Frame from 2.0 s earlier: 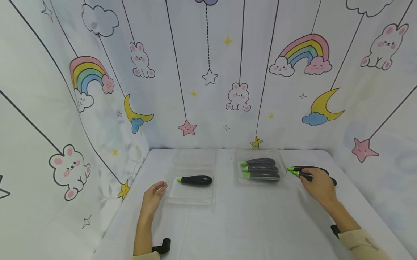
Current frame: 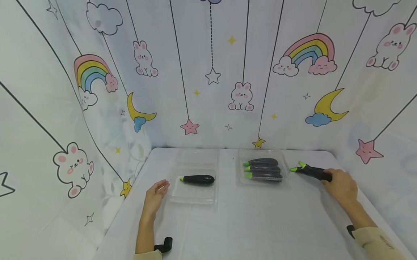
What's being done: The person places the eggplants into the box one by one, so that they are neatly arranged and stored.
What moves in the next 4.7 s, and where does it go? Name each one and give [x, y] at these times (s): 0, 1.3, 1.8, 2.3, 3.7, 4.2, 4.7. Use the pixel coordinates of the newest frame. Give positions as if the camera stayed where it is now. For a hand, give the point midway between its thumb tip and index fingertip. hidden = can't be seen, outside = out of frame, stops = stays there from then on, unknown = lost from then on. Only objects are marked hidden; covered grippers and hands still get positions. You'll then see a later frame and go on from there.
dark purple eggplant with green stem: [318, 173] [310, 166] [301, 165] [292, 164] [264, 163] [256, 164] [245, 164]
right hand: [327, 177] [317, 170] [309, 169] [299, 167] [269, 167] [261, 167] [251, 167]

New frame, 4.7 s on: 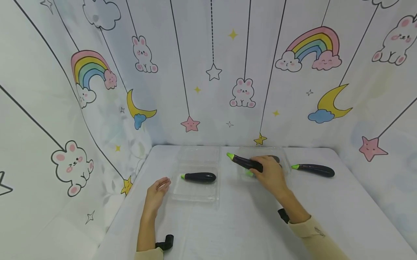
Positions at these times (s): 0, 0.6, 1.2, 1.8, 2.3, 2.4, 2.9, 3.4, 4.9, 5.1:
dark purple eggplant with green stem: [246, 162] [231, 166] [218, 170] [207, 174] [200, 176] [198, 177] [195, 180] [197, 182] stops
right hand: [252, 165] [237, 169] [224, 173] [212, 176] [205, 178] [203, 179] [200, 181] [200, 183] [217, 173] [223, 171]

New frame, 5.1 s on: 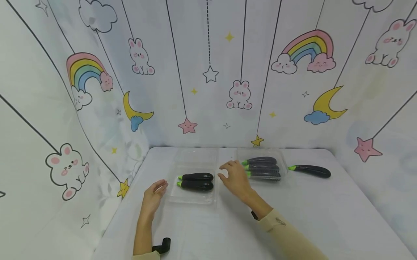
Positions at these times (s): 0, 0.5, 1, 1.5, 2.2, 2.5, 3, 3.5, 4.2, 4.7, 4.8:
right hand: [220, 172] [235, 168] [250, 165] [265, 164] [287, 160] [294, 161] [303, 163] [309, 166] [311, 169] [314, 165] [314, 164]

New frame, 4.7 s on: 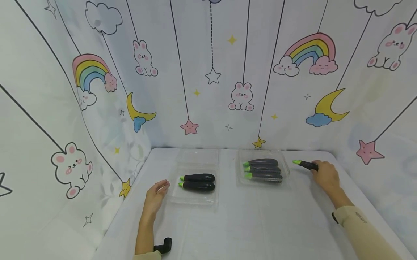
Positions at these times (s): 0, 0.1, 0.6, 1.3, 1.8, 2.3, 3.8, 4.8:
dark purple eggplant with green stem: [313, 167] [313, 165] [308, 161] [293, 157] [285, 158] [275, 159] [248, 166] [234, 168]
right hand: [316, 167] [316, 166] [310, 161] [297, 157] [288, 158] [278, 160] [250, 167] [235, 169]

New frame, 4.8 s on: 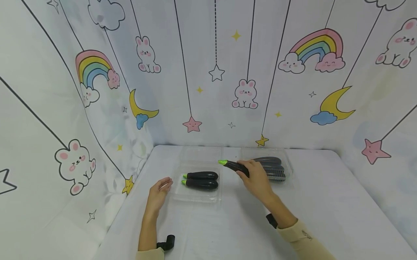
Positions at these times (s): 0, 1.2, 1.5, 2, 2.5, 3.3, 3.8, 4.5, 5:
dark purple eggplant with green stem: [238, 167] [209, 175] [202, 176] [197, 180] [195, 185] [196, 191] stops
left hand: [170, 183] [170, 182] [171, 182] [170, 183] [170, 183] [171, 183] [170, 182] [170, 170] [177, 164]
right hand: [239, 168] [211, 176] [205, 177] [199, 180] [197, 186] [197, 189] [205, 178] [221, 163] [224, 164]

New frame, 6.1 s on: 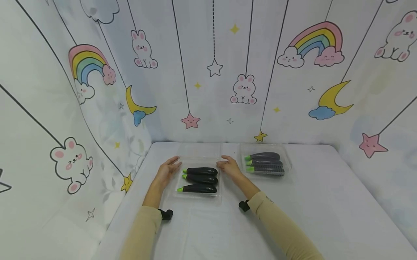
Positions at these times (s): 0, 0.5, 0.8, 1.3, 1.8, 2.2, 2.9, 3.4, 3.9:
left hand: [177, 161] [177, 161] [177, 161] [176, 161] [175, 160] [173, 160] [167, 167] [167, 184] [170, 193]
right hand: [222, 161] [221, 160] [221, 160] [222, 164] [223, 165] [223, 163] [225, 166] [226, 184] [224, 195]

